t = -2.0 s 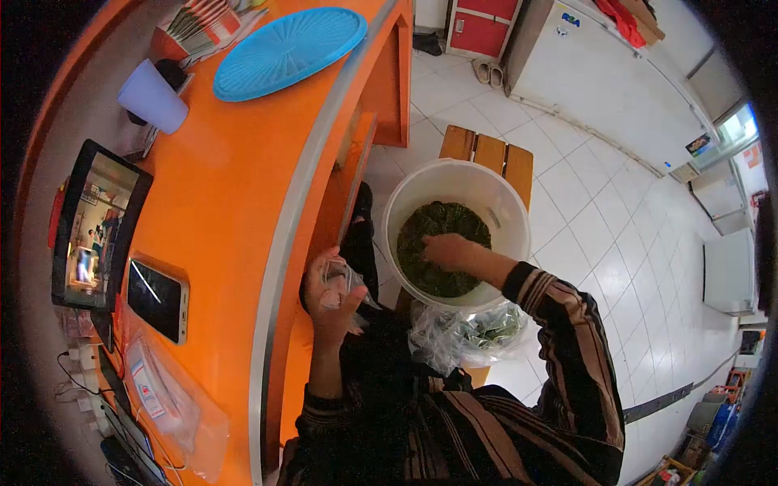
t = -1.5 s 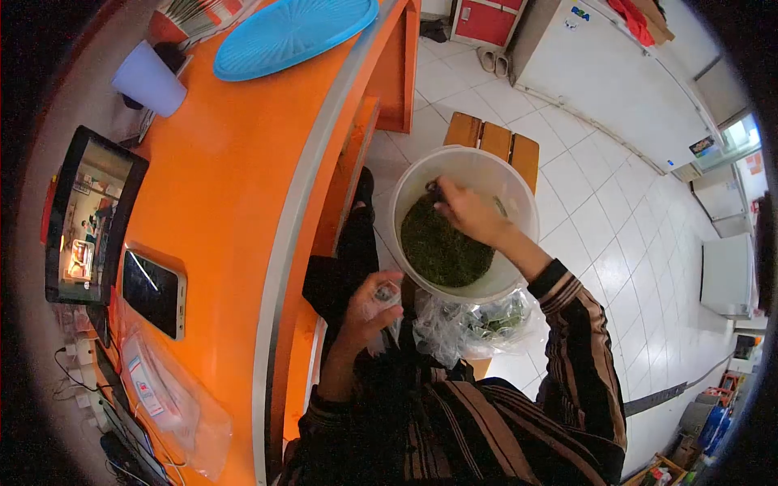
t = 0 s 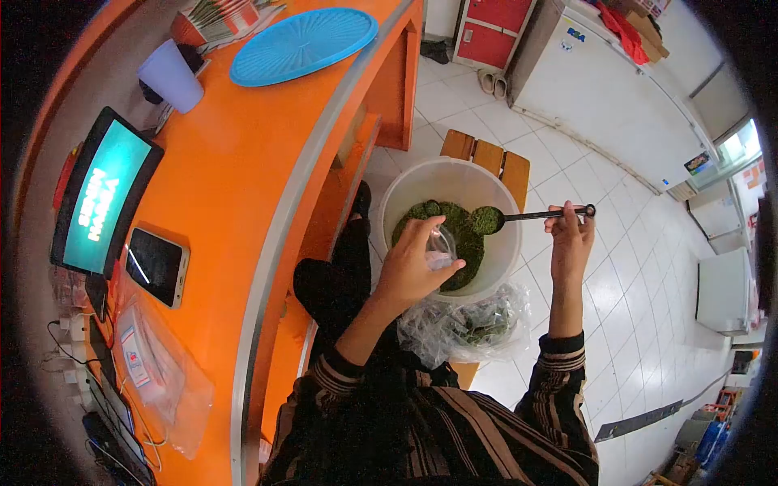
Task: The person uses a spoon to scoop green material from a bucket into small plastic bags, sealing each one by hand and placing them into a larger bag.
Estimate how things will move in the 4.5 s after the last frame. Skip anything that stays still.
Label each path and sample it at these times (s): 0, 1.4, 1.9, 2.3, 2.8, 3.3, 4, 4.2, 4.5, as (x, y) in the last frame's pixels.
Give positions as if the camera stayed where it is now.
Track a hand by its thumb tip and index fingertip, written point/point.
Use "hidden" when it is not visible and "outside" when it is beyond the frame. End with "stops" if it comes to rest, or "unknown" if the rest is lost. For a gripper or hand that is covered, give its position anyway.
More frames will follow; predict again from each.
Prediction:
black long-handled spoon: (530, 216) hidden hidden hidden (436, 232) (436, 232) (436, 232) (436, 232) hidden
small clear zip bag: (439, 247) (457, 249) (481, 290) hidden hidden hidden hidden hidden hidden
small clear zip bag: hidden hidden hidden hidden (460, 280) (461, 283) (436, 268) (457, 279) (429, 288)
bunch of empty clear zip bags: (435, 261) (433, 270) (446, 286) (409, 301) (417, 301) (415, 295) (434, 313) (443, 318) (420, 303)
left hand: (458, 265)/(443, 219) (460, 252)/(448, 234) (479, 283)/(480, 273) (394, 262)/(413, 261) (422, 273)/(432, 262) (445, 295)/(441, 293) (445, 304)/(436, 297) (457, 317)/(448, 293) (439, 298)/(433, 263)
right hand: (571, 204)/(566, 206) (484, 239)/(480, 238) (498, 277)/(499, 273) (493, 296)/(496, 289) (488, 281)/(489, 259) (484, 271)/(494, 263) (462, 285)/(470, 276) (468, 277)/(484, 255) (457, 265)/(458, 237)

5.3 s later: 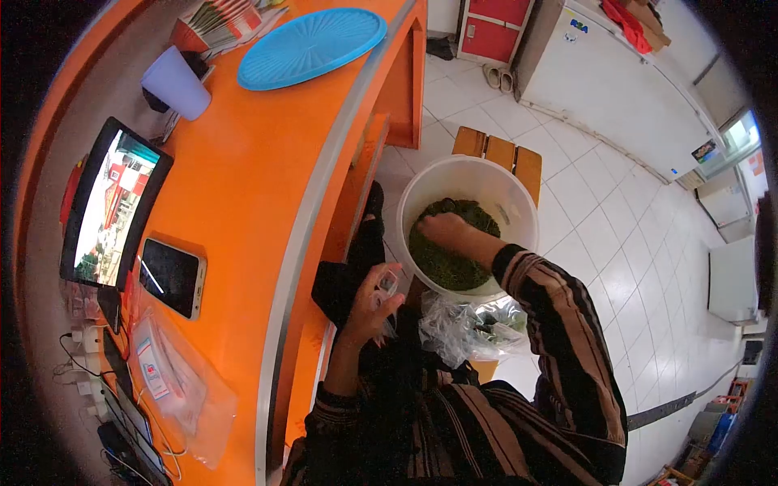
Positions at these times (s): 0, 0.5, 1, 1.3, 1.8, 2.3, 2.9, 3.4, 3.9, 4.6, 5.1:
black long-handled spoon: hidden (450, 250) (534, 214) (544, 213) (543, 237) (521, 219) (485, 225) (457, 230) stops
small clear zip bag: (385, 287) (400, 294) (410, 268) (443, 263) (484, 238) (462, 234) (480, 249) (501, 280) hidden hidden hidden
bunch of empty clear zip bags: (384, 312) (393, 324) (404, 288) (439, 281) (481, 248) (460, 254) (459, 267) (475, 272) (443, 297) (425, 293) (444, 304)
left hand: (400, 296)/(393, 265) (415, 304)/(412, 280) (432, 285)/(416, 246) (465, 284)/(447, 235) (500, 248)/(481, 209) (488, 238)/(463, 206) (481, 249)/(467, 231) (500, 268)/(497, 259) (433, 264)/(447, 255) (456, 295)/(447, 296) (457, 297)/(451, 297)
right hand: (430, 236)/(429, 230) (448, 261)/(449, 263) (561, 196)/(550, 195) (577, 199)/(567, 195) (562, 237)/(563, 229) (527, 231)/(551, 201) (502, 238)/(497, 234) (518, 267)/(518, 265) (469, 286)/(474, 263) (474, 288)/(485, 278) (469, 301)/(472, 291)

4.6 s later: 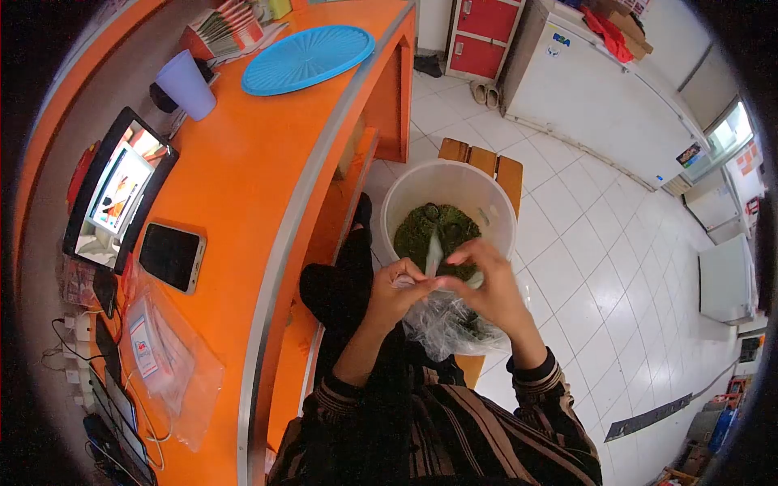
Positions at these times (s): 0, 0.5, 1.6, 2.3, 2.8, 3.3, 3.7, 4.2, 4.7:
black long-handled spoon: (434, 222) (434, 222) (434, 222) (430, 247) (428, 260) (506, 217) (519, 212) (508, 234) (434, 220)
small clear zip bag: (434, 260) (437, 265) (451, 287) (347, 264) (377, 273) (403, 255) (423, 251) (459, 231) (441, 228)
bunch of empty clear zip bags: (405, 281) (423, 290) (444, 299) (351, 292) (371, 297) (393, 272) (415, 265) (456, 241) (438, 245)
left hand: (434, 282)/(426, 283) (435, 282)/(429, 283) (463, 298)/(457, 263) (369, 273)/(353, 239) (394, 282)/(384, 255) (419, 272)/(410, 238) (439, 267)/(428, 226) (474, 239)/(454, 203) (464, 232)/(440, 207)
right hand: (449, 271)/(459, 261) (447, 286)/(449, 278) (451, 274)/(459, 245) (427, 246)/(426, 244) (424, 267)/(430, 267) (519, 204)/(516, 201) (541, 200)/(538, 198) (512, 235)/(521, 229) (482, 225)/(492, 211)

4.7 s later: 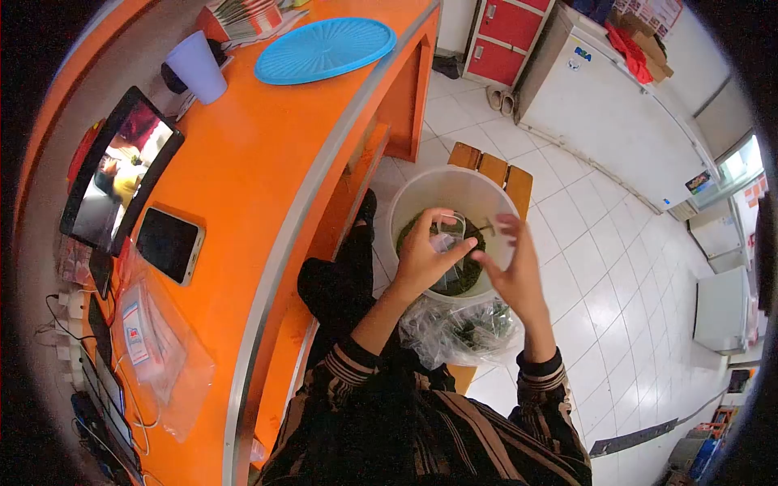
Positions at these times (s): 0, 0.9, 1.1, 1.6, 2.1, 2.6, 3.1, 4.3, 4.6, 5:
small clear zip bag: (447, 238) (463, 266) (459, 268) (456, 254) (458, 257) (462, 277) (493, 303) hidden hidden hidden
small clear zip bag: hidden hidden hidden hidden hidden hidden hidden (455, 294) (442, 263) (450, 264)
bunch of empty clear zip bags: (442, 255) (430, 261) (431, 261) (430, 270) (430, 268) (444, 272) (442, 288) (416, 297) (417, 296) (430, 302)
left hand: (470, 245)/(448, 216) (445, 252)/(448, 268) (447, 256)/(447, 265) (443, 251)/(441, 253) (439, 247)/(436, 244) (461, 283)/(455, 261) (469, 290)/(467, 282) (446, 300)/(447, 302) (445, 298)/(442, 296) (440, 288)/(432, 286)
right hand: (489, 241)/(501, 227) (479, 251)/(478, 254) (473, 255)/(473, 258) (474, 252)/(471, 251) (476, 248)/(477, 245) (480, 267)/(480, 263) (519, 297)/(519, 295) (466, 296)/(480, 282) (448, 300)/(454, 287) (462, 288)/(468, 286)

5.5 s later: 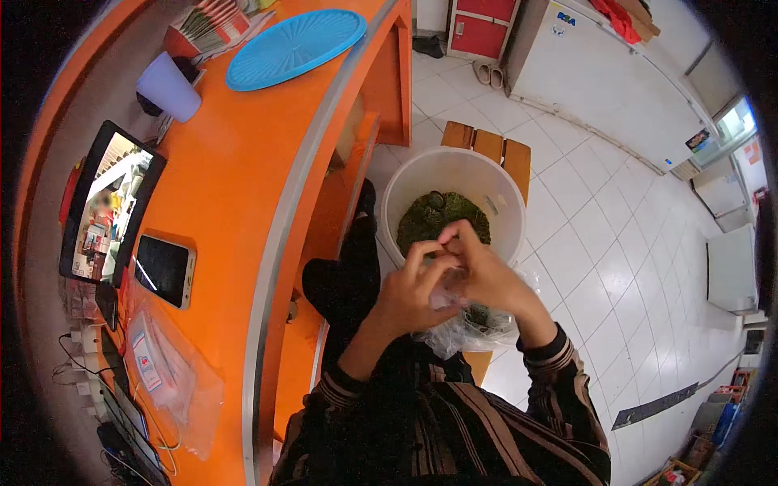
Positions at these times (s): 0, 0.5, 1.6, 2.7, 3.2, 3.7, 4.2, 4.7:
black long-handled spoon: (439, 211) hidden (448, 235) (506, 245) (465, 233) (430, 224) stops
small clear zip bag: (447, 277) (357, 265) (391, 286) (461, 229) (427, 223) (451, 233) (471, 273) hidden
bunch of empty clear zip bags: (440, 296) (351, 283) (385, 311) (457, 240) (409, 245) (410, 238) (443, 266) (428, 291)
left hand: (463, 296)/(453, 258) (376, 271)/(361, 243) (403, 296)/(403, 279) (480, 234)/(458, 201) (430, 218)/(423, 200) (443, 224)/(444, 219) (475, 265)/(470, 254) (427, 263)/(449, 243)
right hand: (443, 271)/(453, 234) (427, 239)/(417, 230) (444, 255)/(453, 251) (496, 270)/(502, 258) (481, 231)/(494, 202) (460, 242)/(461, 222) (487, 261)/(486, 258) (477, 289)/(477, 280)

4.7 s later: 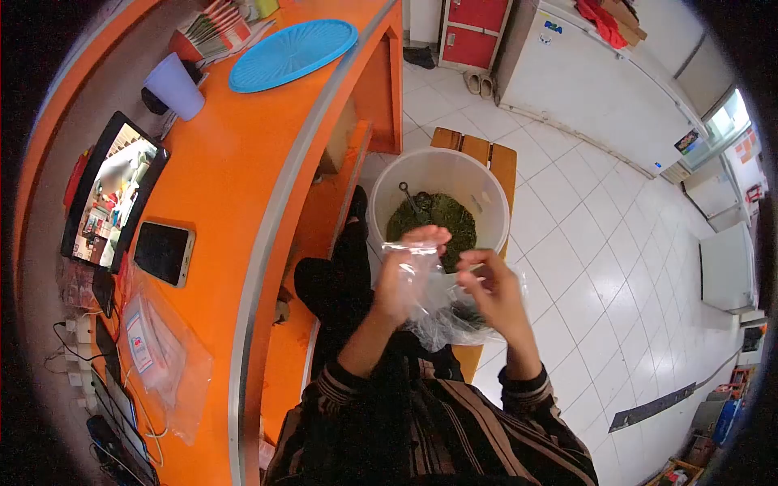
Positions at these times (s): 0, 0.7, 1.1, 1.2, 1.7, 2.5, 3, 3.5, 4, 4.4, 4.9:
black long-handled spoon: (416, 209) (416, 209) (416, 209) (416, 209) (416, 209) (397, 205) (457, 221) (498, 190) (519, 185) (512, 202) (517, 198)
small clear zip bag: hidden (439, 262) (416, 252) (425, 272) (436, 272) (373, 275) (389, 265) (407, 236) (439, 221) (449, 214) (445, 212)
bunch of empty clear zip bags: (412, 275) (400, 277) (402, 284) (414, 303) (394, 296) (368, 288) (382, 271) (400, 250) (433, 233) (442, 226) (437, 226)
left hand: (411, 247)/(432, 229) (429, 279)/(427, 274) (433, 278)/(425, 279) (437, 281)/(426, 280) (441, 290)/(431, 265) (385, 284)/(378, 259) (403, 273)/(390, 252) (430, 253)/(406, 210) (458, 237)/(434, 193) (467, 226)/(447, 187) (463, 225)/(444, 188)
right hand: (460, 272)/(460, 265) (452, 260)/(468, 258) (434, 277)/(436, 272) (433, 291)/(433, 285) (443, 259)/(456, 235) (395, 209)/(400, 202) (468, 209)/(471, 211) (524, 174)/(524, 175) (549, 171)/(549, 174) (523, 201)/(535, 197) (535, 199)/(543, 197)

